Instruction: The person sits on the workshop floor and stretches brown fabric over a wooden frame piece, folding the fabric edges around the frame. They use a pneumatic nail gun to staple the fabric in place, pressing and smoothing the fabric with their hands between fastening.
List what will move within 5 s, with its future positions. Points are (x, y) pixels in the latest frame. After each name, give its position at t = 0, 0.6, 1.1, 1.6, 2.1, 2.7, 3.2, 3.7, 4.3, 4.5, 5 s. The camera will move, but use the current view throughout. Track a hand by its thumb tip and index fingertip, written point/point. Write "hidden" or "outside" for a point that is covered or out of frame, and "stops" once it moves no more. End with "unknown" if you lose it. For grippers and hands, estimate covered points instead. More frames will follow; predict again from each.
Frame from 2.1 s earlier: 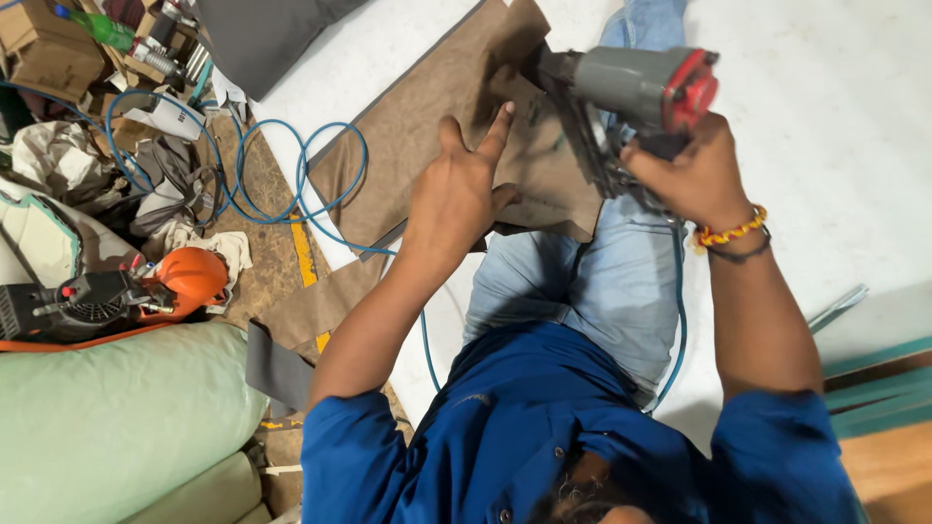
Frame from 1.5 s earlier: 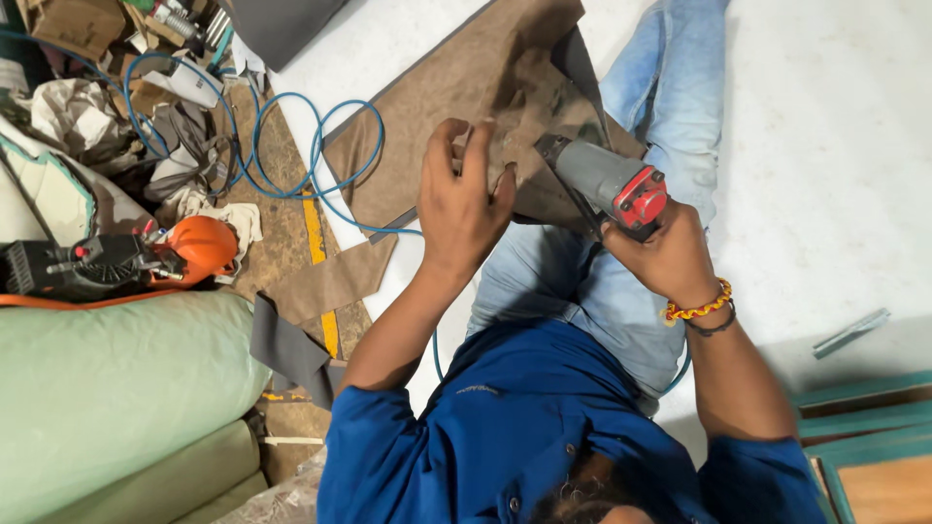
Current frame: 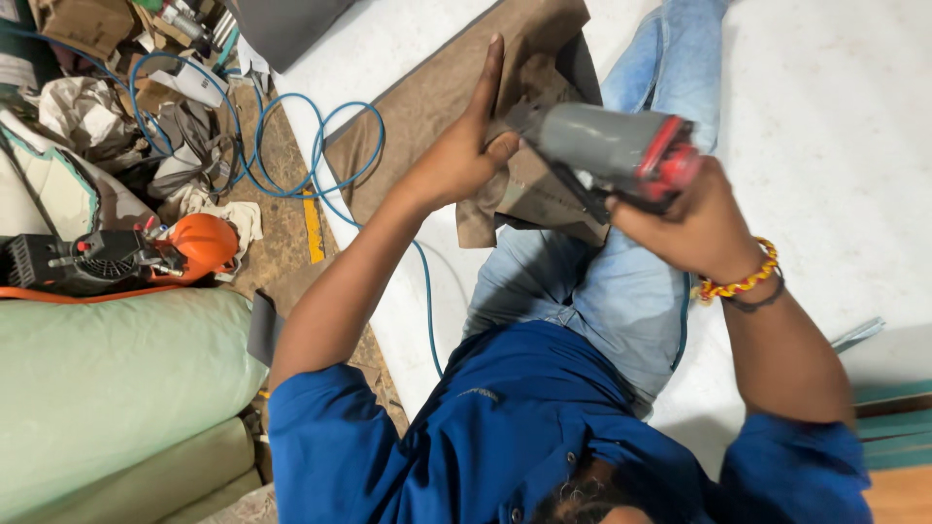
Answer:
grey and red pneumatic staple gun: (604, 157) (633, 147) (585, 184) (619, 173) (768, 283) (761, 300) stops
wooden panel wrapped in brown fabric: (536, 134) (542, 135) (546, 127) (550, 124) (555, 136) (360, 115) (675, 47) (646, 184) (690, 219) (697, 209) (679, 236)
left hand: (518, 144)/(493, 38) (510, 122)/(491, 56) (508, 173)/(482, 68) (532, 183)/(464, 70) (498, 119)/(534, 107) (223, 211)/(155, 107) (584, 146)/(599, 108) (625, 113)/(669, 111) (867, 81)/(835, 100) (704, 60)/(734, 48) (738, 292)/(813, 140)
right hand: (617, 209)/(619, 183) (637, 194)/(641, 165) (610, 238)/(611, 208) (645, 223)/(655, 189) (736, 289)/(768, 279) (601, 178)/(573, 181) (650, 52)/(650, 37) (677, 138)/(656, 129) (841, 116)/(790, 111) (826, 117)/(779, 124) (772, 154)/(767, 143)

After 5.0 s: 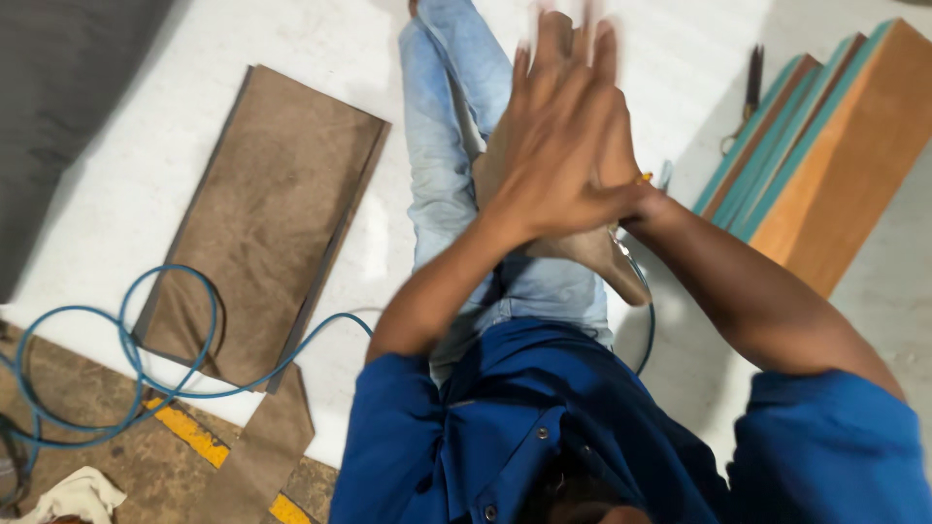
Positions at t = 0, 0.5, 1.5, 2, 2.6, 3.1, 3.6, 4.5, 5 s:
grey and red pneumatic staple gun: (607, 195) (607, 195) (607, 195) (595, 191) (614, 157) (432, 139) (579, 99) hidden hidden
wooden panel wrapped in brown fabric: (550, 182) (553, 165) (381, 205) (393, 222) (388, 216) (375, 222) (396, 197) (396, 188) (538, 160)
left hand: (624, 187)/(588, 63) (580, 191)/(529, 74) (338, 133)/(309, 120) (332, 164)/(288, 156) (338, 155)/(303, 158) (334, 171)/(288, 149) (371, 121)/(291, 102) (360, 255)/(365, 178) (558, 226)/(511, 141)
right hand: (563, 89)/(552, 85) (545, 104)/(541, 94) (377, 128)/(383, 139) (578, 197)/(594, 195) (609, 185)/(624, 159) (456, 186)/(451, 172) (574, 149)/(586, 107) (530, 160)/(519, 168) (609, 106)/(557, 126)

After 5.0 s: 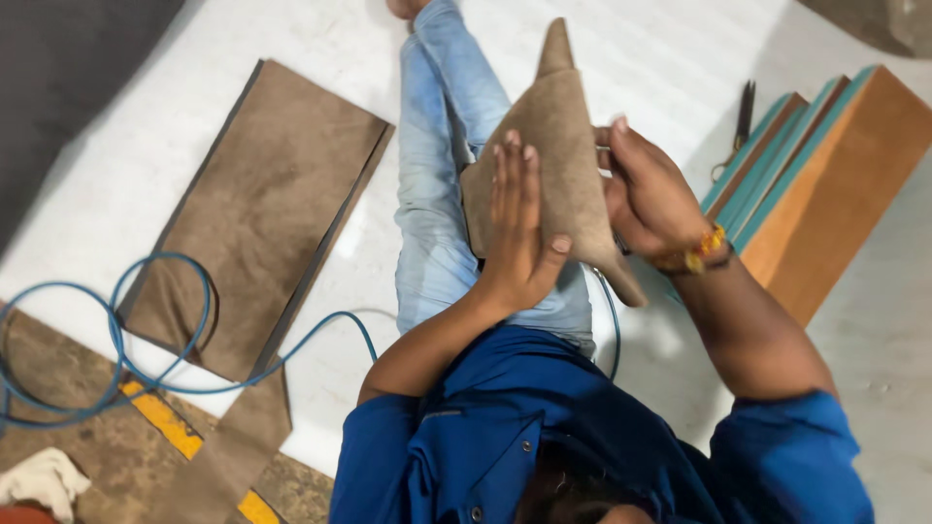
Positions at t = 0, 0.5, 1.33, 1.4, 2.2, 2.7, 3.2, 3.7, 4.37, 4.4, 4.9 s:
grey and red pneumatic staple gun: hidden hidden (611, 213) (611, 213) (583, 194) (469, 156) (462, 152) (593, 179) hidden hidden hidden
wooden panel wrapped in brown fabric: (550, 167) (546, 175) (461, 187) (453, 192) (396, 210) (383, 227) (382, 221) (424, 195) (567, 165) (568, 167) (555, 171)
left hand: (567, 230)/(527, 146) (493, 160)/(472, 123) (449, 117)/(398, 87) (438, 128)/(383, 98) (358, 187)/(289, 141) (356, 199)/(288, 147) (370, 197)/(280, 146) (368, 221)/(362, 156) (582, 202)/(564, 118) (584, 203)/(566, 118) (528, 213)/(495, 137)
right hand: (620, 122)/(568, 137) (578, 110)/(551, 129) (466, 113)/(448, 138) (451, 120)/(438, 146) (573, 219)/(591, 199) (495, 207)/(476, 177) (479, 199)/(459, 173) (579, 214)/(596, 186) (621, 140)/(570, 158) (616, 138)/(564, 161) (576, 169)/(562, 152)

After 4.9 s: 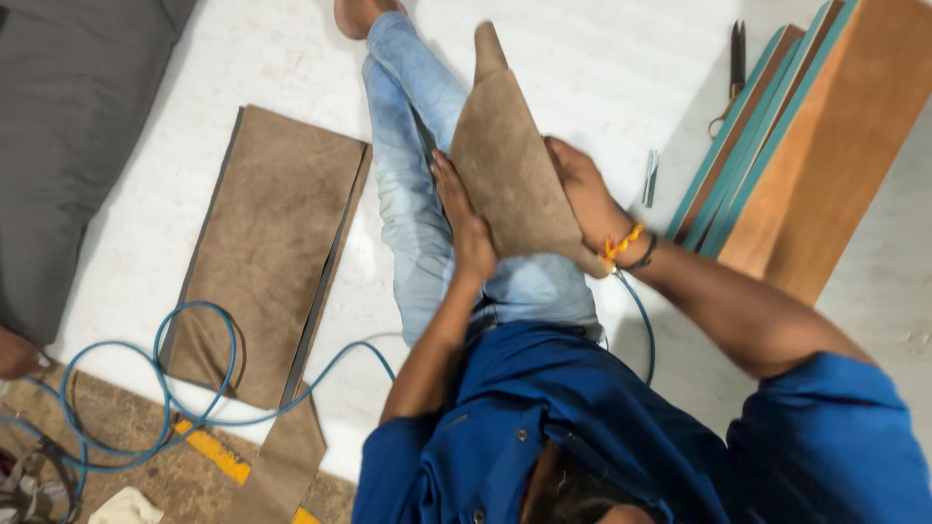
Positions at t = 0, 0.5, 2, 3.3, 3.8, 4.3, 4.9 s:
grey and red pneumatic staple gun: hidden hidden (594, 205) (459, 189) (440, 218) (447, 204) (398, 215)
wooden panel wrapped in brown fabric: (510, 167) (502, 161) (367, 210) (347, 206) (354, 214) (350, 218) (337, 214)
left hand: (480, 217)/(442, 146) (633, 308)/(627, 188) (369, 260)/(319, 236) (377, 256)/(292, 227) (297, 226)/(318, 201) (346, 246)/(271, 191) (360, 258)/(261, 194)
right hand: (535, 160)/(520, 146) (549, 168)/(530, 155) (582, 237)/(592, 221) (485, 222)/(478, 204) (472, 247)/(460, 230) (472, 235)/(455, 211) (443, 239)/(434, 227)

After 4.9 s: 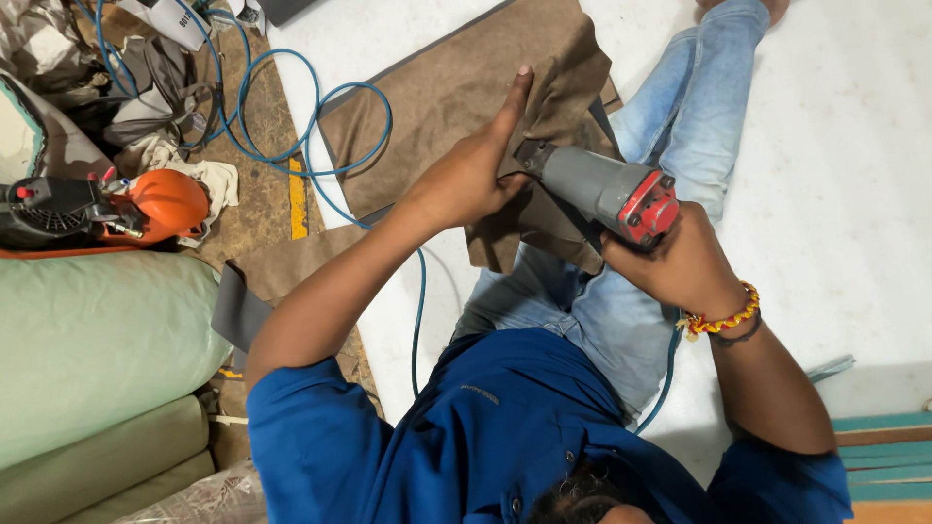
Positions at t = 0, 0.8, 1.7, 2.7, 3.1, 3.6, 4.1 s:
grey and red pneumatic staple gun: (600, 192) (594, 211) hidden (784, 335) stops
wooden panel wrapped in brown fabric: (550, 138) (552, 141) (662, 139) (711, 176) (717, 171) (683, 212) (708, 200)
left hand: (526, 187)/(518, 65) (525, 191)/(494, 61) (644, 123)/(688, 131) (715, 109)/(737, 138) (709, 98)/(740, 115) (754, 161)/(782, 161) (739, 217)/(723, 214)
right hand: (606, 245)/(610, 228) (609, 258)/(619, 235) (714, 277)/(748, 254) (755, 125)/(758, 132) (694, 191)/(721, 183) (622, 249)/(669, 236) (667, 246)/(721, 290)

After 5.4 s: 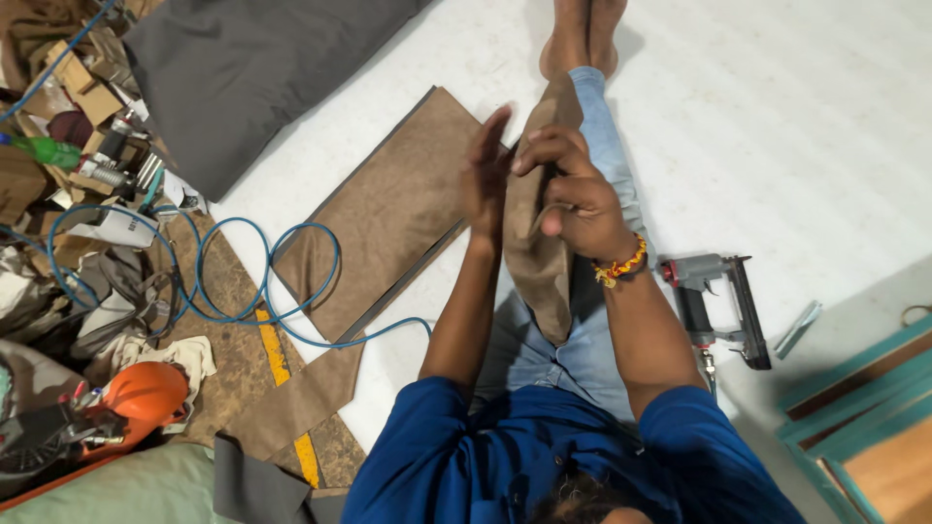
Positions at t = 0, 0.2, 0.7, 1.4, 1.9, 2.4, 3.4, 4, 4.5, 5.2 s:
grey and red pneumatic staple gun: (714, 303) (714, 303) (714, 303) (715, 297) (759, 243) (616, 259) (699, 210) (711, 292) (720, 304) (720, 304)
wooden panel wrapped in brown fabric: (542, 211) (537, 206) (533, 205) (531, 206) (533, 208) (530, 205) (532, 217) (561, 217) (559, 209) (491, 135)
left hand: (490, 155)/(502, 113) (492, 200)/(504, 129) (523, 230)/(512, 189) (514, 221)/(506, 199) (514, 213)/(504, 192) (511, 218)/(501, 188) (523, 191)/(468, 151) (574, 208)/(526, 144) (532, 278)/(526, 212) (490, 180)/(454, 146)
right hand: (537, 236)/(550, 214) (539, 230)/(545, 218) (522, 218)/(525, 211) (670, 305)/(704, 297) (723, 282)/(738, 261) (621, 299)/(621, 258) (680, 249)/(693, 223) (679, 293)/(688, 284) (632, 258)/(630, 250) (596, 205)/(596, 185)

